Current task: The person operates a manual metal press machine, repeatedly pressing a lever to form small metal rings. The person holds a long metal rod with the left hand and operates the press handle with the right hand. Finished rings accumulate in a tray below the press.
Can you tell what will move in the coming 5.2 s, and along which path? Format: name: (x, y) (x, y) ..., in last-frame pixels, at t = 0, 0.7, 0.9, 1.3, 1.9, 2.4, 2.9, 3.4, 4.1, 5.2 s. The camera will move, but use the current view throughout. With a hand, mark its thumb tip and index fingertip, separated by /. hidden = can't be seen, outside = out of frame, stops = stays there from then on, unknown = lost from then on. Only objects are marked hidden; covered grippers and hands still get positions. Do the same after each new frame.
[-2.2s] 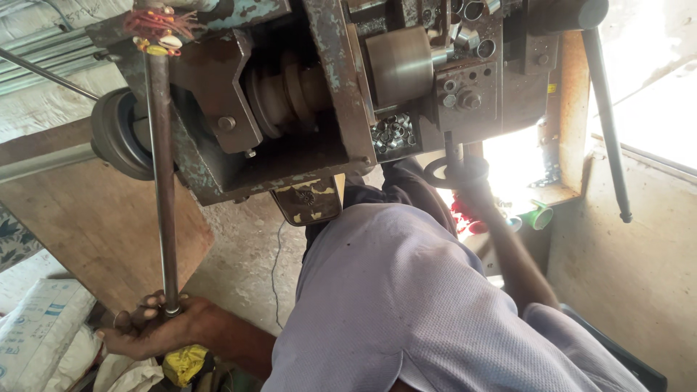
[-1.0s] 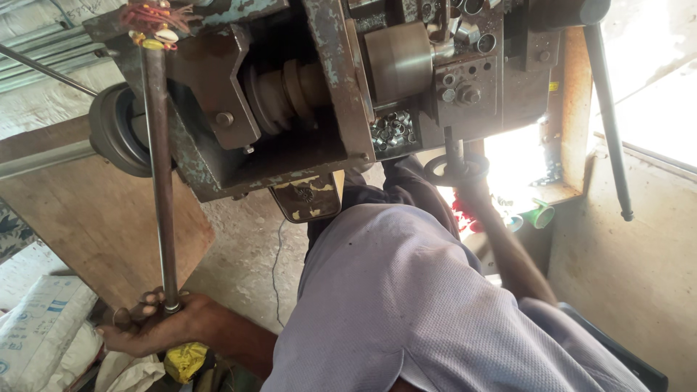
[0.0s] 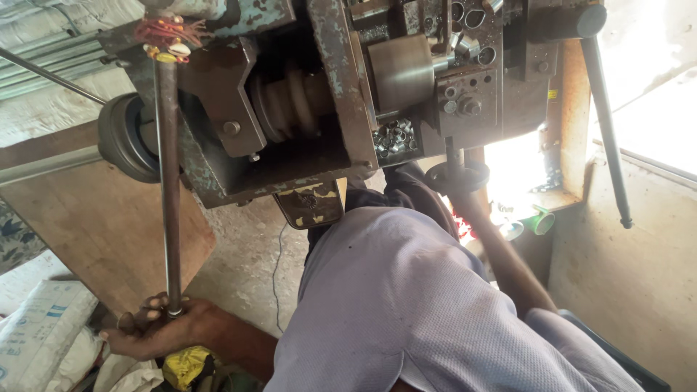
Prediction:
right hand: (440, 179)/(439, 171) (501, 162)/(476, 170) (476, 173)/(462, 181) (471, 184)/(464, 185) (423, 190)/(433, 177) (463, 182)/(453, 182) (509, 165)/(470, 177) (467, 183)/(459, 186) (449, 186)/(444, 182) (506, 161)/(476, 185)

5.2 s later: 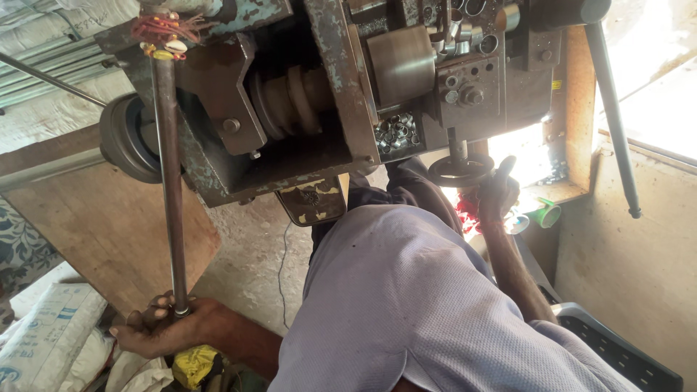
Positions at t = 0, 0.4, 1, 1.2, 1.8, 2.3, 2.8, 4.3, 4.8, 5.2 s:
right hand: (510, 159)/(479, 183) (441, 172)/(438, 169) (439, 173)/(445, 169) (446, 188)/(447, 177) (497, 171)/(469, 184) (478, 172)/(463, 188) (465, 190)/(456, 191) (512, 159)/(474, 170) (436, 169)/(435, 162) (430, 183)/(434, 174)

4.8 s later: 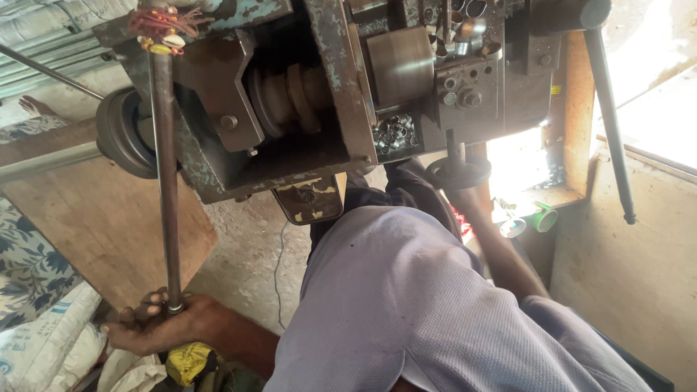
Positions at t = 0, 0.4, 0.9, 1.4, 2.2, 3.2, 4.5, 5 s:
right hand: (432, 167)/(431, 160) (426, 181)/(430, 172) (458, 185)/(461, 171) (490, 170)/(465, 180) (430, 170)/(430, 168) (464, 176)/(460, 177) (450, 165)/(446, 167) (450, 171)/(450, 167)

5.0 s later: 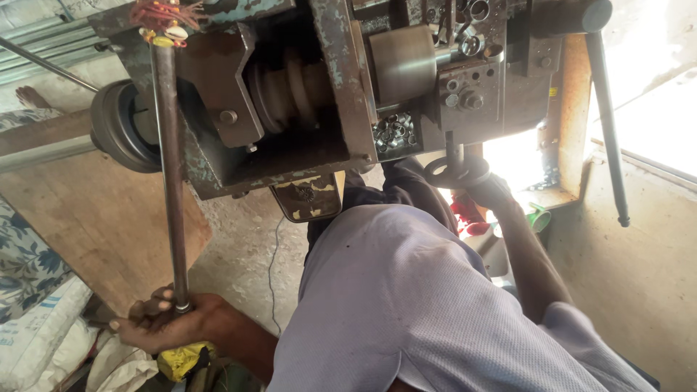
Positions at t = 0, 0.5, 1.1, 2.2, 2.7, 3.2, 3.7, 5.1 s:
left hand: (112, 330)/(139, 311) (97, 331)/(126, 313) (102, 331)/(129, 310) (117, 332)/(140, 309) (101, 333)/(129, 311) stops
right hand: (449, 175)/(449, 171) (447, 176)/(440, 176) (505, 165)/(473, 189) (443, 175)/(444, 169) (451, 181)/(450, 176) (499, 170)/(467, 184) (472, 175)/(459, 188) (438, 179)/(438, 175)

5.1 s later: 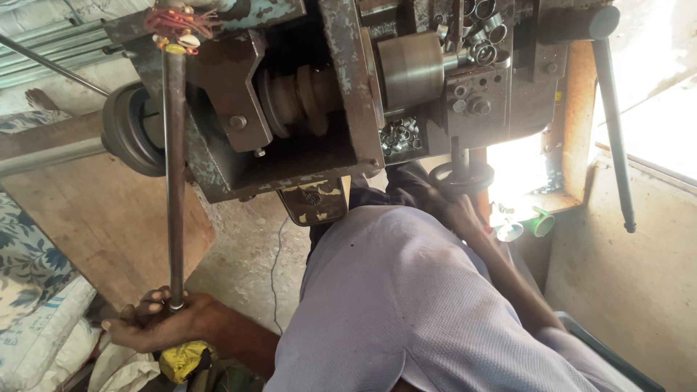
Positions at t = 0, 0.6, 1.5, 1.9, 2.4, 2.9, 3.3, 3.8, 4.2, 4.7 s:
right hand: (439, 182)/(440, 177) (511, 167)/(475, 180) (437, 187)/(438, 177) (433, 190)/(433, 185) (460, 190)/(453, 192) (515, 164)/(479, 187) (483, 178)/(469, 183) (451, 202)/(448, 193) (436, 172)/(441, 164) (437, 183)/(438, 176)

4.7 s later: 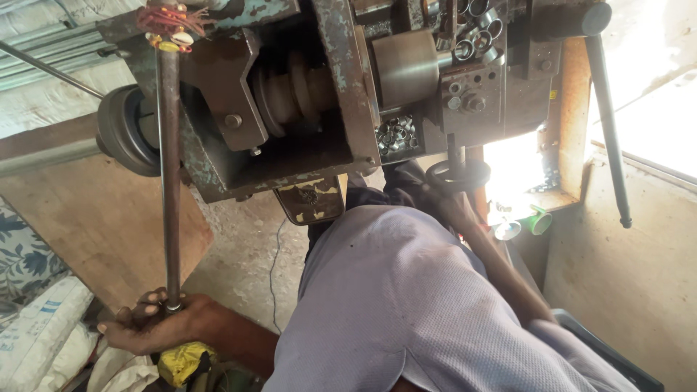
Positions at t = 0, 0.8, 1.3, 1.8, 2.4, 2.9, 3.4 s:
right hand: (434, 181)/(435, 174) (498, 168)/(472, 183) (463, 187)/(455, 190) (431, 178)/(436, 171) (455, 187)/(450, 186) (509, 161)/(475, 185) (455, 169)/(450, 177)

